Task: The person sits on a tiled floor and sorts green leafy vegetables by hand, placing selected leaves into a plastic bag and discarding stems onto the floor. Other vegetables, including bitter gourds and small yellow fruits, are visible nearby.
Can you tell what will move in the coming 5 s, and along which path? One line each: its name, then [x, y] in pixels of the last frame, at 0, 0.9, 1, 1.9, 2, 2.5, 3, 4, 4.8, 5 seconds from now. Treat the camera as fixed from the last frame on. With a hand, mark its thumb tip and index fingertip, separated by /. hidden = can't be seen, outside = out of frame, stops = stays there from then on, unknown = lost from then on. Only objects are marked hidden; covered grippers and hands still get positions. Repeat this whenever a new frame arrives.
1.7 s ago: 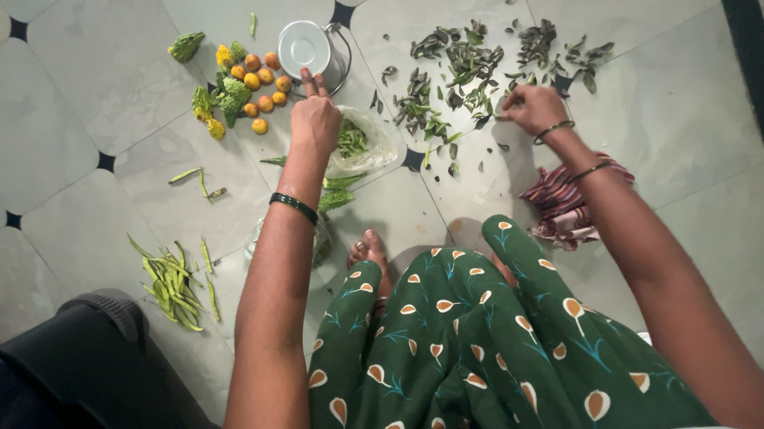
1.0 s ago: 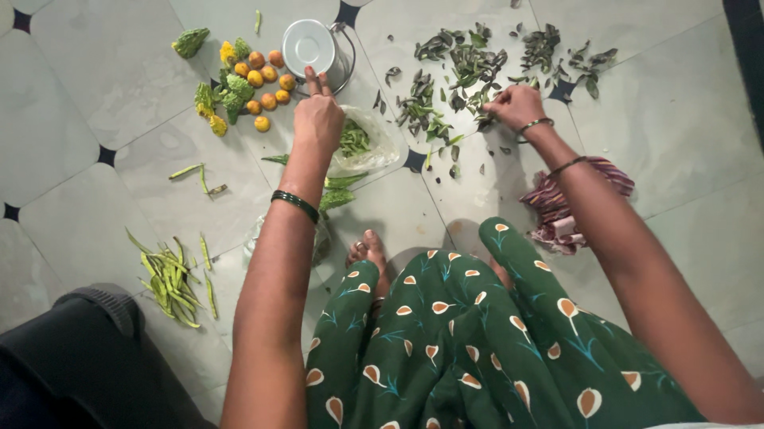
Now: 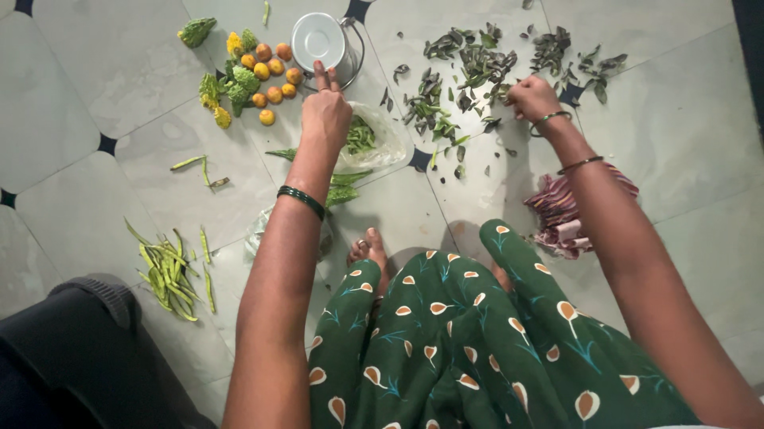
handful of small green leaves and stems: [512, 99] [539, 110] [523, 104] [506, 110] [506, 115] [511, 113] [490, 111] [551, 111] [478, 140] [487, 131]
left hand: [329, 113]/[331, 93] [328, 117]/[331, 96] [330, 110]/[332, 87] [331, 113]/[331, 85] [328, 115]/[331, 94] [332, 123]/[330, 66] [382, 132]/[368, 95] outside [314, 196]/[265, 139] [293, 191]/[247, 130]
right hand: [509, 96]/[512, 98] [535, 89]/[527, 95] [523, 96]/[514, 99] [497, 117]/[506, 106] [502, 120]/[507, 113] [509, 101]/[510, 105] [488, 116]/[496, 112] [550, 87]/[536, 96] [467, 138]/[471, 133] [476, 138]/[482, 128]

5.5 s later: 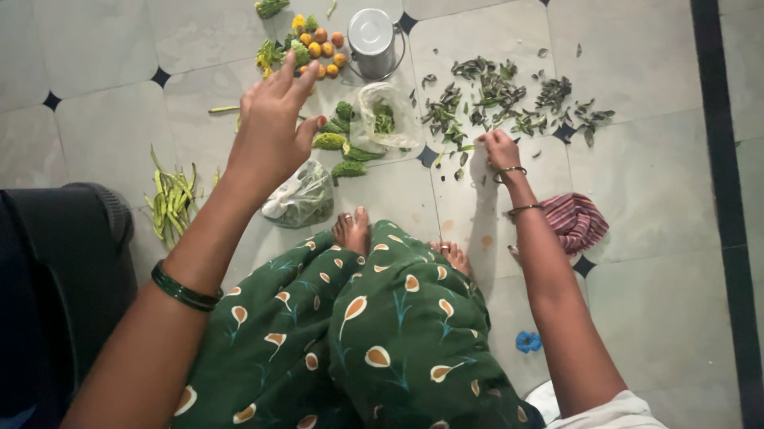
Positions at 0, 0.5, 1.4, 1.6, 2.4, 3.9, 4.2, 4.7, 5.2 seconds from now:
handful of small green leaves and stems: [487, 142] [502, 147] [497, 138] [496, 141] [510, 174] [474, 151] [490, 145] [483, 137] [475, 129]
left hand: [319, 124]/[313, 63] [326, 124]/[318, 71] [333, 128]/[328, 84] [337, 130]/[330, 86] [348, 138]/[341, 99] [348, 137]/[342, 102] [351, 139]/[346, 101] [350, 141]/[347, 107] [345, 146]/[343, 111]
right hand: [485, 136]/[480, 141] [496, 130]/[499, 125] [500, 130]/[490, 135] [496, 139]/[493, 136] [506, 159]/[507, 161] [468, 153]/[471, 149] [488, 140]/[486, 141] [482, 132]/[477, 135] [477, 121]/[480, 124]

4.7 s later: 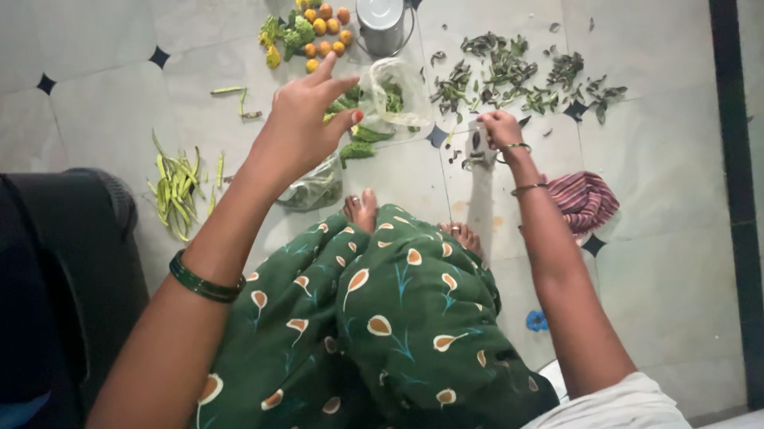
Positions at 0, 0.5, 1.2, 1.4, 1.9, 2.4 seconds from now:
handful of small green leaves and stems: [486, 124] [478, 116] [480, 113] [476, 100] [476, 103] [491, 118]
left hand: [358, 117]/[355, 81] [353, 123]/[350, 86] [354, 126]/[356, 91] [353, 126]/[355, 91] [352, 121]/[352, 86] [361, 135]/[384, 104]
right hand: [485, 118]/[479, 121] [479, 108]/[483, 111] [480, 103]/[479, 106] [477, 94]/[472, 95] [471, 98]/[470, 99] [488, 90]/[484, 100]

